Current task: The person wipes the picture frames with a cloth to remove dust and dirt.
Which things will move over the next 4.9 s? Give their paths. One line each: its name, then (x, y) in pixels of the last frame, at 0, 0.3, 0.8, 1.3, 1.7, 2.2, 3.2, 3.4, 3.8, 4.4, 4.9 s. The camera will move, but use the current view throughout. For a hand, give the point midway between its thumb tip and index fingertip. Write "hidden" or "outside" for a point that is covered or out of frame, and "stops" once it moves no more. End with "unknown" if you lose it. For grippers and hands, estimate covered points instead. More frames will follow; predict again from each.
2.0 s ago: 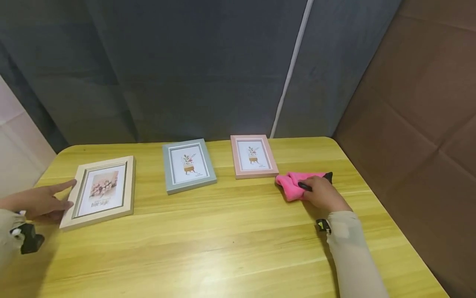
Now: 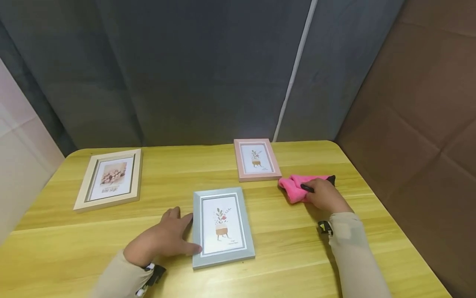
pink and black cloth: (302, 187) (276, 184) (233, 198) (234, 219) (235, 234) (230, 198) (230, 203) (231, 202) (233, 236) (229, 202) (232, 235)
right hand: (292, 189) (273, 185) (228, 197) (230, 222) (231, 237) (225, 200) (225, 205) (225, 206) (228, 240) (223, 204) (230, 239)

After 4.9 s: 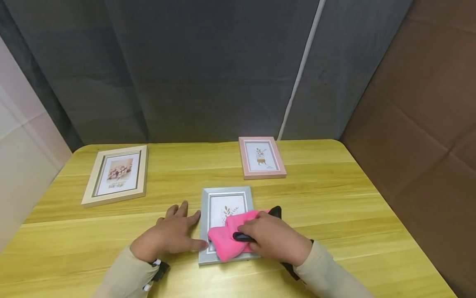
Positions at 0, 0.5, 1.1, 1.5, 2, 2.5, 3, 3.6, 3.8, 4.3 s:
pink and black cloth: (237, 233) (235, 203) (236, 231) (235, 225) (234, 203) (237, 232) (236, 179) (246, 187) (244, 187) (219, 197)
right hand: (235, 236) (229, 205) (233, 231) (231, 225) (228, 206) (233, 232) (231, 183) (241, 187) (237, 188) (215, 196)

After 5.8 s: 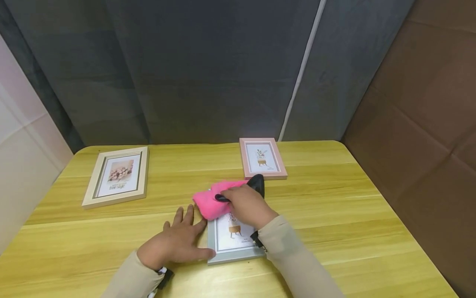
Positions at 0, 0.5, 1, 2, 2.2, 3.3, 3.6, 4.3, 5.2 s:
pink and black cloth: (221, 199) (236, 194) (219, 199) (215, 199) (216, 199) (218, 226) (219, 200) (217, 226) (217, 213)
right hand: (215, 198) (231, 193) (213, 199) (210, 198) (210, 198) (213, 227) (213, 204) (213, 230) (214, 217)

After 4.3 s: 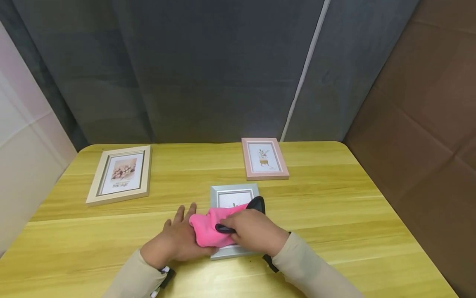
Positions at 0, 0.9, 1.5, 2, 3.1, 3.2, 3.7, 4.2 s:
pink and black cloth: (219, 225) (219, 213) (221, 202) (219, 220) (220, 222) (221, 224) (223, 196) (222, 222)
right hand: (215, 229) (216, 216) (216, 204) (216, 223) (218, 226) (218, 229) (217, 200) (222, 225)

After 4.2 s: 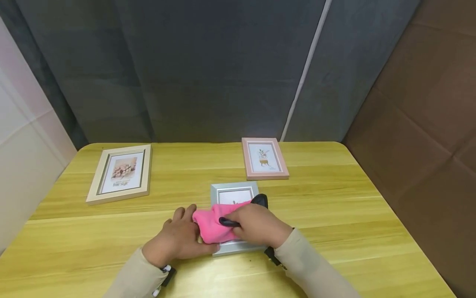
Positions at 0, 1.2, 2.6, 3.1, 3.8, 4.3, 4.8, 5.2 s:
light blue picture frame: (239, 216) (231, 212) (230, 212) (232, 212) (232, 211) (232, 212) (232, 212) (226, 215)
pink and black cloth: (222, 221) (229, 232) (222, 239) (244, 226) (245, 227) (221, 239) (243, 227) (305, 181)
left hand: (203, 235) (199, 214) (197, 217) stops
right hand: (222, 224) (228, 235) (220, 237) (243, 230) (243, 233) (217, 239) (246, 226) (299, 182)

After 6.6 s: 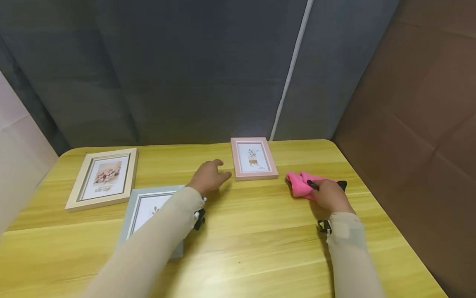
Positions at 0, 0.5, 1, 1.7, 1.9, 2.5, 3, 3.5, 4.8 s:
pink picture frame: (254, 158) (252, 161) (243, 188) (238, 208) (237, 213) stops
pink and black cloth: (306, 185) (307, 185) (306, 184) (290, 178) (261, 177) (247, 197) (251, 227) (243, 189) (241, 193)
left hand: (217, 169) (225, 170) (216, 212) (208, 228) (206, 232) (204, 229) (205, 229) (205, 227) (204, 232)
right hand: (299, 186) (299, 186) (299, 187) (287, 178) (262, 177) (243, 199) (248, 230) (240, 190) (239, 193)

